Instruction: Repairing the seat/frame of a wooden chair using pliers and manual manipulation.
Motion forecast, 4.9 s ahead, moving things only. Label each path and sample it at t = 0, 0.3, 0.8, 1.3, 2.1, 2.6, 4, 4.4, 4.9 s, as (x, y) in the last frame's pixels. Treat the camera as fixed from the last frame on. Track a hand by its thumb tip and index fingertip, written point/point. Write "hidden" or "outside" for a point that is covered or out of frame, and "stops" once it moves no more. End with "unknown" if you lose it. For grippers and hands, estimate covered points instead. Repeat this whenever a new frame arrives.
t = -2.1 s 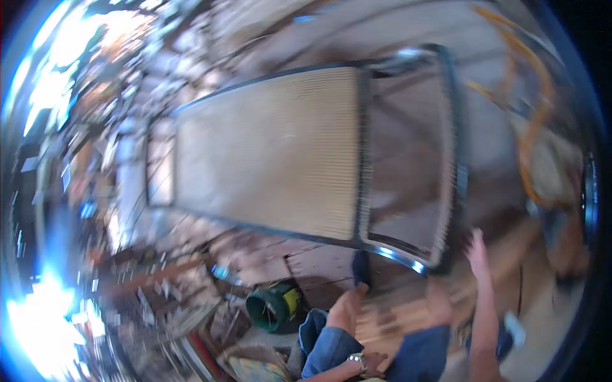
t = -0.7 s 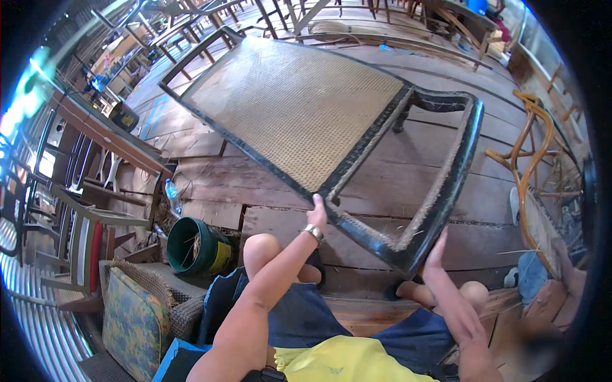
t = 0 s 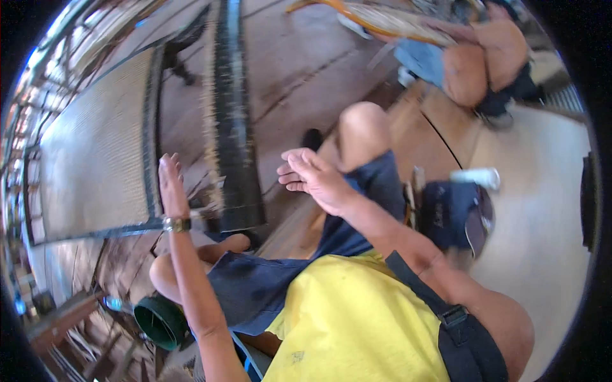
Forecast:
yellow and black pliers: (415, 199) (415, 199) (389, 227) (406, 219) (369, 180) (310, 213) (256, 222) (258, 219) (264, 213)
left hand: (162, 159)/(167, 155) (212, 145)/(202, 151) (191, 152)/(180, 155) (204, 154)/(216, 160) (200, 138)/(227, 147) (208, 172)/(209, 178) (218, 245)/(211, 238) (220, 240)/(240, 237) (243, 229)/(270, 234)
right hand: (293, 156)/(283, 161) (476, 145)/(467, 146) (392, 238)/(404, 235) (418, 232)/(419, 229) (376, 166)/(356, 168) (307, 224)/(298, 217) (247, 237)/(243, 247) (249, 249)/(253, 248) (265, 238)/(268, 238)

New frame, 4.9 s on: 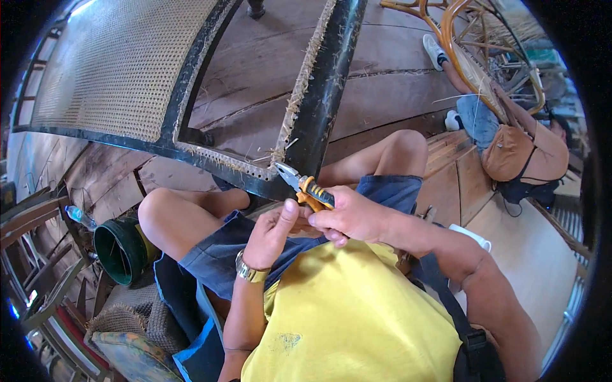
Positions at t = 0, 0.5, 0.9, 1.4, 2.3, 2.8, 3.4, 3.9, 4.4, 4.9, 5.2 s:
yellow and black pliers: (307, 189) (362, 113) (371, 122) (307, 204) (293, 188) (304, 184) (370, 137) (354, 168) (299, 196) (299, 187) (309, 180)
left hand: (291, 202)/(308, 215) (292, 210)/(283, 211) (284, 159)/(277, 155) (256, 144)/(258, 146) (271, 168)/(268, 146) (262, 198)/(256, 196) (284, 180)/(260, 157) (268, 162)/(271, 162) (270, 175)/(264, 166) (279, 176)/(261, 158) (263, 178)/(247, 153)
right hand: (312, 221)/(315, 222) (344, 135)/(343, 137) (367, 128)/(349, 129) (321, 212)/(298, 222) (298, 197)/(286, 212) (298, 208)/(306, 217) (366, 147)/(359, 155) (366, 176)/(341, 180) (313, 201)/(298, 218) (308, 195)/(302, 212) (309, 198)/(313, 207)

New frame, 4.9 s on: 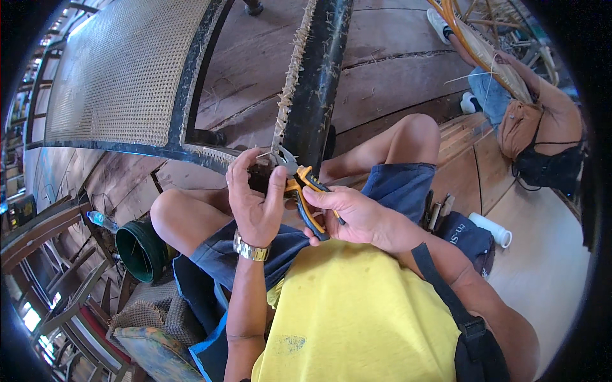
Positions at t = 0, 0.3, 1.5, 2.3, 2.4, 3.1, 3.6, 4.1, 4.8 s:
yellow and black pliers: (299, 180) (310, 172) (319, 179) (342, 186) (382, 187) (399, 119) (400, 97) (399, 120) (403, 120)
left hand: (278, 171)/(259, 154) (262, 174)/(246, 150) (259, 139)/(261, 130) (268, 162)/(266, 145) (271, 163)/(268, 142) (265, 141)/(263, 143) (265, 146)/(277, 135) (276, 156)/(291, 151) (276, 157)/(287, 151)
right hand: (309, 188)/(303, 206) (310, 191)/(315, 200) (319, 196)/(311, 187) (351, 198)/(338, 200) (391, 193)/(378, 194) (416, 127)/(396, 142) (404, 107)/(391, 104) (406, 128)/(389, 124) (411, 125)/(393, 121)

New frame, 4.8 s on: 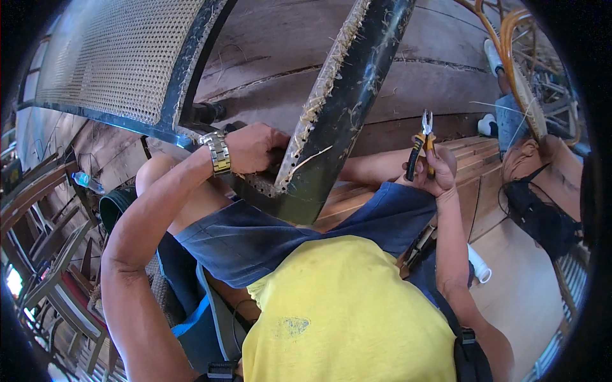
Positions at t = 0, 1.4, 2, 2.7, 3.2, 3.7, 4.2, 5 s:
yellow and black pliers: (425, 142) (424, 142) (423, 142) (422, 138) (423, 139) (424, 140) (332, 211) (357, 203)
left hand: (282, 160)/(294, 154) (281, 152)/(297, 141) (285, 138)/(292, 135) (295, 146)/(312, 137) (289, 142)/(306, 136) (290, 132)/(303, 127) (293, 128)/(296, 119) (307, 173)/(283, 157)
right hand: (431, 152)/(414, 140) (429, 152)/(415, 145) (426, 150)/(414, 150) (424, 147)/(418, 144) (427, 149)/(411, 141) (428, 150)/(414, 138) (356, 229)/(328, 221) (377, 215)/(349, 202)

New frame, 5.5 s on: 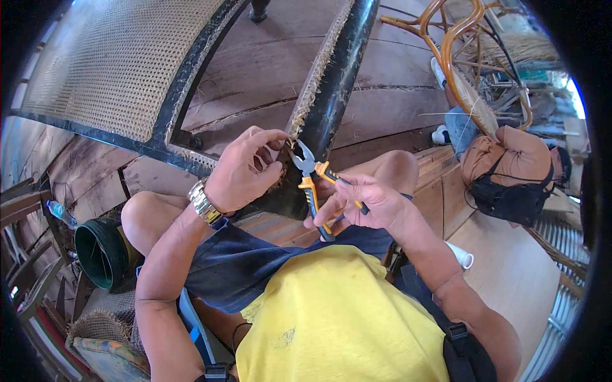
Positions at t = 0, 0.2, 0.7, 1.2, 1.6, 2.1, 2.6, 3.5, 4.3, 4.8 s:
yellow and black pliers: (316, 179) (316, 183) (322, 174) (487, 67) (448, 119) (354, 171) (318, 177) (321, 173) (401, 133) (358, 167)
left hand: (276, 167)/(285, 137) (276, 165)/(288, 140) (279, 163)/(282, 120) (293, 169)/(292, 126) (289, 140)/(285, 120) (286, 137)/(294, 133) (284, 140)/(287, 135) (279, 128)/(282, 122) (281, 108)/(285, 114) (291, 134)/(278, 127)
right hand: (342, 183)/(312, 188) (343, 182)/(313, 188) (339, 176)/(319, 187) (482, 105)/(455, 97) (446, 119)/(437, 121) (372, 180)/(343, 178) (332, 184)/(317, 189) (326, 181)/(310, 192) (407, 134)/(395, 137) (364, 176)/(348, 173)

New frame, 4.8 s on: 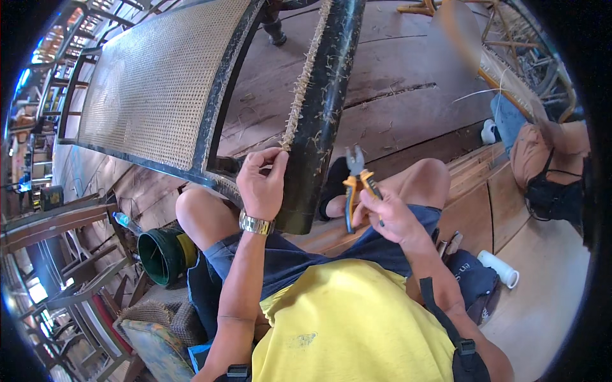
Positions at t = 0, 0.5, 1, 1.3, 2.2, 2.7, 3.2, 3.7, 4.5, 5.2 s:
yellow and black pliers: (360, 181) (310, 192) (311, 186) (522, 165) (402, 167) (407, 164) (406, 166) (405, 162) (404, 169) (412, 178)
left hand: (287, 159)/(278, 153) (278, 163)/(276, 160) (276, 163)/(276, 159) (275, 151)/(279, 148) (273, 103)/(292, 121) (289, 146)/(300, 138) (286, 141)/(290, 137) outside outside outside
right hand: (365, 190)/(351, 188) (318, 199)/(315, 208) (312, 190)/(308, 201) (488, 184)/(463, 160) (403, 171)/(398, 174) (411, 169)/(402, 166) (412, 171)/(406, 173) (410, 171)/(404, 172) (402, 179)/(397, 182) (416, 186)/(401, 176)

